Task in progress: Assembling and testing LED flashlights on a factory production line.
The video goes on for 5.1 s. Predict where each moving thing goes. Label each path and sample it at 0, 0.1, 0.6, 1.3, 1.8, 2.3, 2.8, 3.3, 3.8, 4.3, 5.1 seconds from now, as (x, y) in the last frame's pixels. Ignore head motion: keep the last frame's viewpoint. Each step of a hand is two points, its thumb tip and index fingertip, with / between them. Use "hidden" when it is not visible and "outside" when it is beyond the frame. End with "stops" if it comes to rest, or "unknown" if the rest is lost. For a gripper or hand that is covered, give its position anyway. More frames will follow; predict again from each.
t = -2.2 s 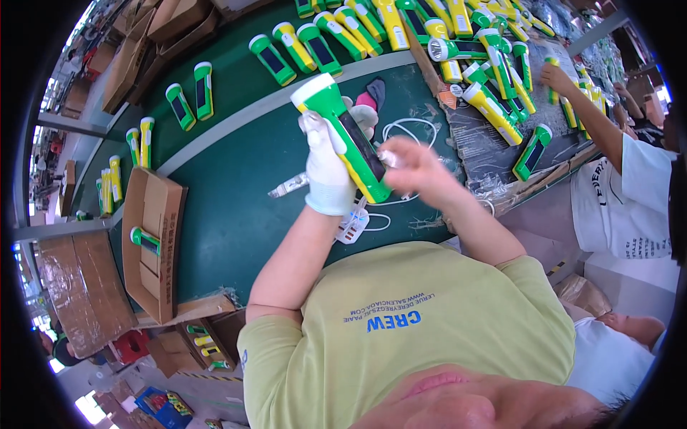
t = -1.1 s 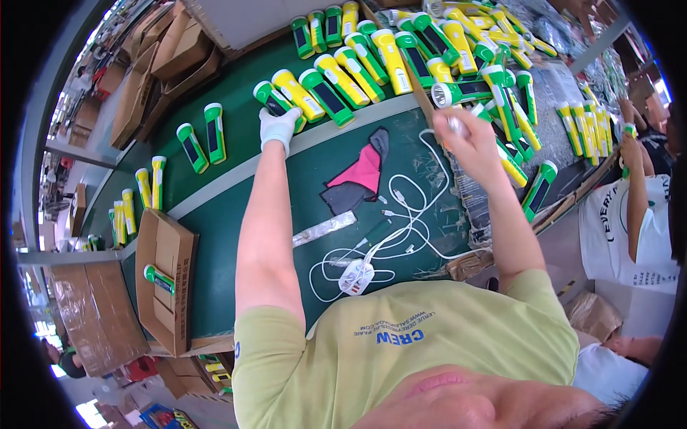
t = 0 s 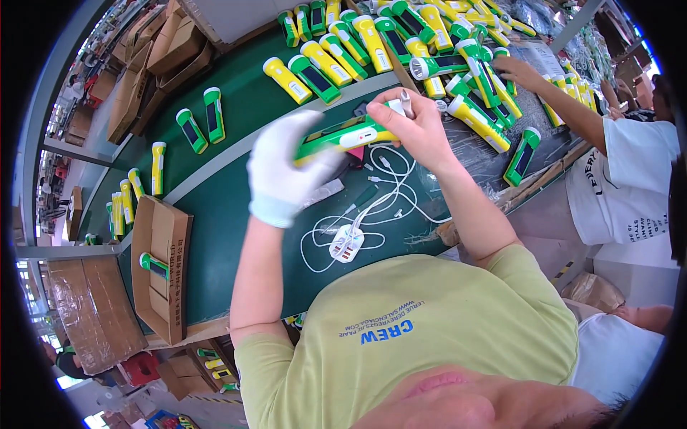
green and yellow flashlight: (349, 135) (362, 140) (314, 161) (313, 148) (324, 156) (329, 157) (341, 178) (338, 173) (363, 133) (326, 138) (440, 9)
white charging cable: (399, 172) (399, 180) (397, 157) (389, 169) (388, 174) (389, 166) (384, 196) (384, 189) (399, 165) (393, 166) (428, 156)
left hand: (324, 150)/(314, 117) (366, 161)/(355, 121) (299, 137)/(322, 140) (302, 124)/(320, 123) (328, 134)/(335, 131) (308, 137)/(341, 135) (306, 146)/(349, 145) (322, 154)/(329, 143) (231, 113)/(254, 107) (320, 126)/(338, 117) (272, 115)/(251, 102)
right hand: (370, 108)/(377, 112) (365, 122)/(369, 111) (370, 159)/(362, 153) (363, 237)/(351, 234) (362, 246)/(350, 243) (358, 208)/(347, 204) (361, 156)/(358, 154) (377, 156)/(374, 150) (404, 97)/(396, 108) (415, 95)/(388, 102) (442, 20)/(463, 17)

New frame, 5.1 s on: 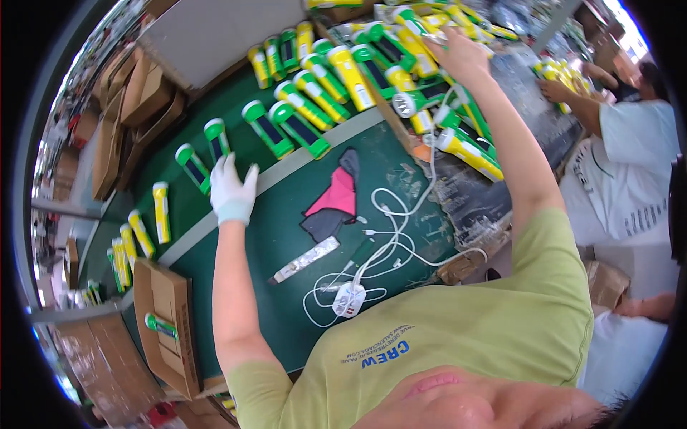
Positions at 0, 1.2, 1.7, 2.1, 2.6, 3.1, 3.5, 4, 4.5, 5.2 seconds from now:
green and yellow flashlight: (424, 32) (420, 47) (420, 47) (420, 47) hidden hidden hidden hidden hidden hidden
green and yellow flashlight: (219, 144) (331, 170) (312, 193) (310, 210) (330, 194) (324, 195) (329, 209) (323, 218) (315, 206) (494, 98)
white charging cable: (421, 193) (398, 240) (387, 225) (391, 209) (384, 214) (387, 228) (389, 254) (383, 265) (394, 249) (415, 203)
left hand: (254, 168)/(231, 154) (167, 248)/(160, 237) (303, 189)/(317, 186) (294, 206)/(312, 202) (328, 212)/(328, 193) (306, 201)/(321, 188) (296, 213)/(336, 197) (328, 240)/(311, 207) (279, 225)/(306, 204) (343, 151)/(324, 129)
right hand: (425, 42)/(447, 35) (383, 158)/(367, 164) (401, 171)/(375, 158) (356, 242)/(350, 233) (354, 256)/(346, 254) (367, 303)/(358, 304) (366, 223)/(358, 223) (359, 228)/(350, 226) (383, 241)/(384, 212) (505, 121)/(515, 109)

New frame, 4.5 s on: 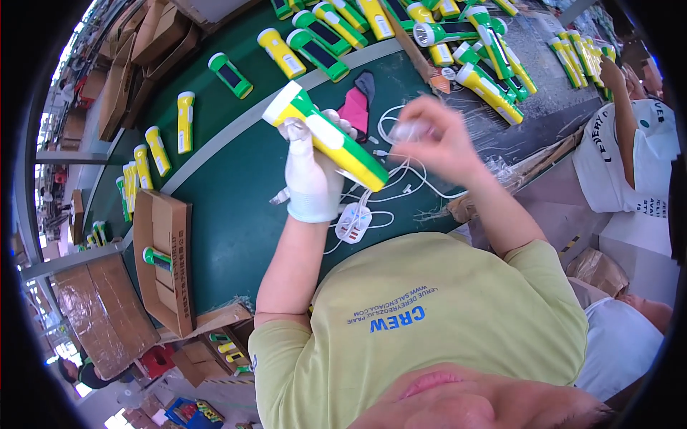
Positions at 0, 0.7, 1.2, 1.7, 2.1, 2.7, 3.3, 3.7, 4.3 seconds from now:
green and yellow flashlight: (326, 136) (517, 53) hidden hidden hidden hidden hidden hidden hidden
green and yellow flashlight: (318, 56) (320, 52) (333, 93) (364, 117) (352, 123) (327, 130) (313, 125) (342, 141) (344, 154)
white charging cable: (406, 163) (429, 141) (422, 140) (406, 144) (399, 144) (403, 120) (396, 145) (399, 136) (394, 169)
left hand: (287, 122)/(317, 110) (359, 77)/(341, 55) (313, 133)/(301, 97) (218, 145)/(220, 132) (367, 117)/(351, 108) (319, 106)/(328, 107) (305, 97)/(326, 97) (330, 119)/(355, 119) (305, 122)/(351, 122)
right hand: (395, 153)/(398, 124) (525, 73)/(537, 65) (467, 99)/(466, 96) (400, 79)/(396, 76) (391, 95)/(386, 76) (362, 149)/(347, 141) (371, 227)/(360, 225) (373, 172)/(361, 169) (372, 128)/(365, 124)

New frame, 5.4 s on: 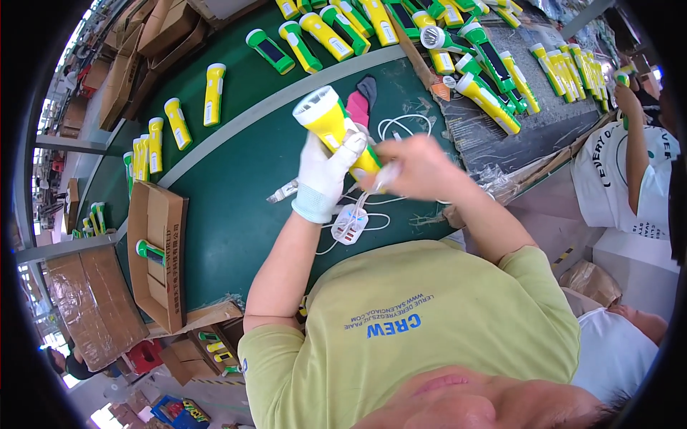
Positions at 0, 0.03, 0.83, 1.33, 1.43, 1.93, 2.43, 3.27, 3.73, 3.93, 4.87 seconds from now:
green and yellow flashlight: (339, 134) (334, 131) (350, 138) (394, 99) (384, 135) (391, 143) (392, 143) (272, 375) hidden hidden hidden
green and yellow flashlight: (270, 51) (270, 51) (270, 51) (270, 51) (270, 51) (270, 51) (270, 51) hidden hidden hidden (273, 96)
white charging cable: (406, 139) (402, 166) (397, 151) (396, 160) (419, 183) (423, 188) (424, 194) (358, 209) (368, 211) (376, 197) (394, 143)
left hand: (363, 137)/(355, 121) (361, 139)/(348, 121) (357, 147)/(345, 115) (393, 167)/(356, 102) (408, 171)/(362, 86) (413, 157)/(394, 118) (402, 175)/(385, 117) (271, 372)/(272, 371) (252, 379)/(255, 386) (221, 324)/(200, 331) (240, 114)/(251, 120)
right hand: (375, 170)/(384, 143) (382, 152)/(384, 128) (418, 105)/(402, 112) (406, 148)/(409, 118) (408, 134)/(401, 110) (389, 122)/(383, 95) (379, 131)/(376, 104) (325, 187)/(323, 176) (332, 184)/(333, 169) (349, 166)/(351, 153) (400, 114)/(403, 109)

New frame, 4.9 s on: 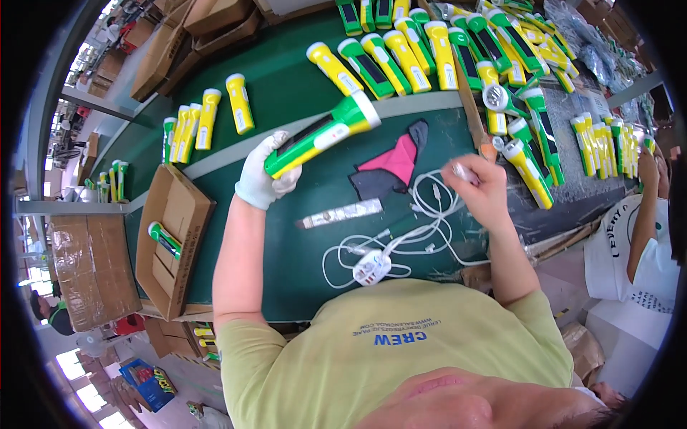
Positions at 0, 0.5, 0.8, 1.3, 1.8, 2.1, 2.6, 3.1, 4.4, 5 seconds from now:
green and yellow flashlight: (322, 134) (578, 209) (398, 189) (337, 181) (354, 177) (349, 180) (371, 194) (367, 230) (384, 203) (348, 208)
white charging cable: (432, 204) (428, 229) (428, 230) (430, 213) (425, 245) (428, 209) (431, 202) (418, 241) (420, 247) (435, 203)
left hand: (280, 134)/(290, 144) (267, 153)/(323, 166) (395, 214)/(388, 173) (324, 147)/(348, 148) (361, 157)/(362, 144) (342, 149)/(361, 144) (343, 164)/(384, 164) (338, 182)/(380, 192) (390, 223)/(382, 168) (394, 226)/(378, 189)
right hand: (444, 176)/(449, 171) (541, 167)/(509, 169) (402, 172)/(407, 163) (436, 177)/(429, 170) (382, 205)/(372, 202) (384, 266)/(375, 264) (387, 220)/(378, 216) (397, 208)/(390, 199) (396, 173)/(403, 164) (383, 223)/(383, 193)

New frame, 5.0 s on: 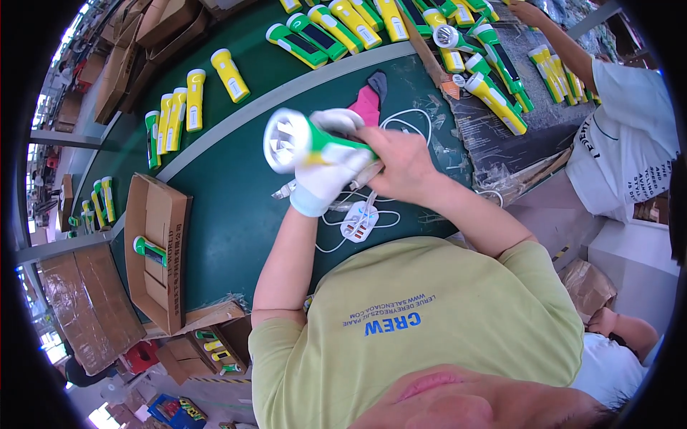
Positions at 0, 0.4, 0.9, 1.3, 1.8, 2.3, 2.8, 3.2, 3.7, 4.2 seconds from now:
green and yellow flashlight: (320, 145) (510, 42) (511, 63) hidden hidden hidden hidden hidden hidden hidden
green and yellow flashlight: (230, 75) (230, 75) (236, 69) (261, 79) (328, 133) (307, 141) (334, 122) (333, 129) (346, 146) (353, 154)
white charging cable: (408, 134) (427, 138) (425, 138) (429, 136) (406, 170) (414, 145) (417, 133) (411, 149) (401, 173) (403, 171)
left hand: (371, 158)/(348, 126) (344, 130)/(318, 94) (265, 80)/(244, 68) (229, 102)/(248, 100) (281, 128)/(282, 119) (290, 116)/(313, 118) (337, 106)/(333, 101) (327, 102)/(343, 103) (306, 112)/(362, 109) (320, 128)/(357, 128)
right hand: (360, 167)/(354, 134) (488, 59)/(483, 50) (516, 75)/(525, 75) (513, 92)/(511, 86) (373, 128)/(367, 90) (416, 113)/(405, 101) (359, 148)/(350, 146) (374, 225)/(363, 224) (384, 127)/(371, 126) (382, 136)/(377, 128)

